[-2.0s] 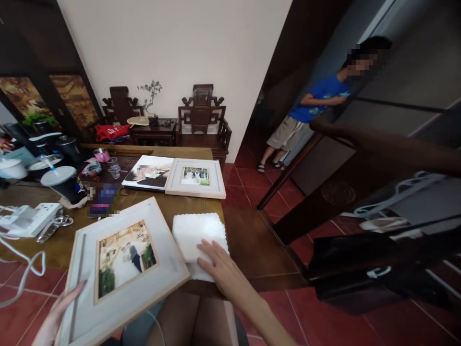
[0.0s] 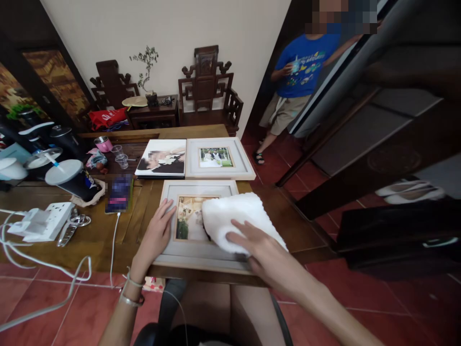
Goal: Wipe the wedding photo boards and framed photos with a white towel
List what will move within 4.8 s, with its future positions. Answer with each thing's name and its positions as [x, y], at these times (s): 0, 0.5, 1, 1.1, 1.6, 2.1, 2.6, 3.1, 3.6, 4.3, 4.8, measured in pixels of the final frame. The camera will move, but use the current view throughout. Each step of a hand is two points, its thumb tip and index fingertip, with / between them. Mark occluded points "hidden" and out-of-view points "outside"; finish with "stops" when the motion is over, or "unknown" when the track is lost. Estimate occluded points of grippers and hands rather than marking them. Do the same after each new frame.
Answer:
white towel: [239, 223] [189, 187] [242, 199] [246, 217] [239, 201] [235, 193] [246, 245] [237, 208] [206, 245] [210, 241] [251, 188]
right hand: [256, 249]/[223, 234] [186, 202]/[172, 199] [248, 220]/[225, 218] [253, 238]/[227, 235] [238, 224]/[221, 218] [240, 215]/[219, 207] [257, 276]/[224, 265] [236, 236]/[215, 227] [193, 274]/[185, 271] [194, 268]/[193, 271] [253, 216]/[236, 213]

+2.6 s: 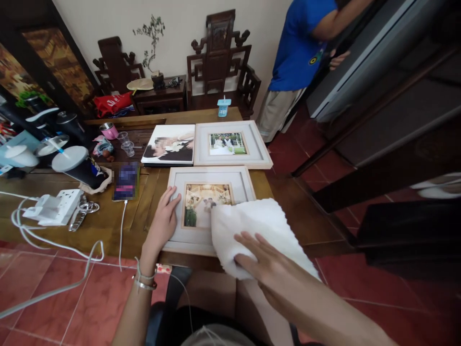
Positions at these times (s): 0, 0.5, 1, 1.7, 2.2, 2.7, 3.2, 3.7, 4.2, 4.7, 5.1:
white towel: [258, 237] [250, 198] [214, 235] [219, 232] [267, 177] [268, 237] [253, 211] [243, 182] [244, 249] [201, 181] [231, 236]
left hand: [172, 207]/[185, 197] [174, 206]/[185, 193] [177, 205]/[186, 193] [178, 205]/[186, 193] [179, 206]/[187, 193] [176, 206]/[187, 193] [178, 206]/[187, 193] [180, 207]/[188, 195] [180, 207]/[187, 193] [176, 204]/[177, 185] [177, 203]/[180, 189]
right hand: [270, 269]/[233, 256] [248, 227]/[225, 218] [201, 264]/[192, 261] [202, 259]/[201, 261] [268, 207]/[248, 203] [274, 266]/[247, 259] [246, 241]/[232, 236] [232, 204]/[219, 196] [237, 281]/[213, 274] [194, 201]/[185, 198] [214, 272]/[200, 264]

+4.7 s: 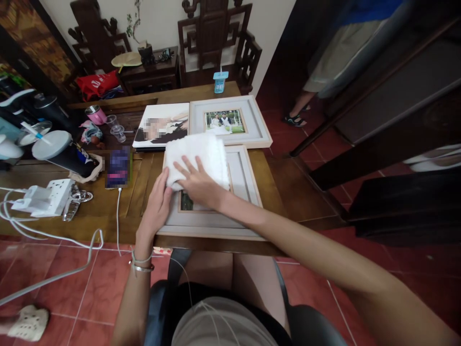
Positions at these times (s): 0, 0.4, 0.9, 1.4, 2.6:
white towel: [197, 163] [228, 217] [211, 208] [226, 213] [237, 175]
left hand: [171, 188]/[171, 168] [171, 187]/[175, 173] [171, 188]/[176, 174] [176, 191]/[181, 177] [171, 191]/[182, 178]
right hand: [189, 184]/[180, 182] [211, 252]/[198, 245] [191, 234]/[189, 232] [209, 240]/[200, 236] [262, 204]/[234, 202]

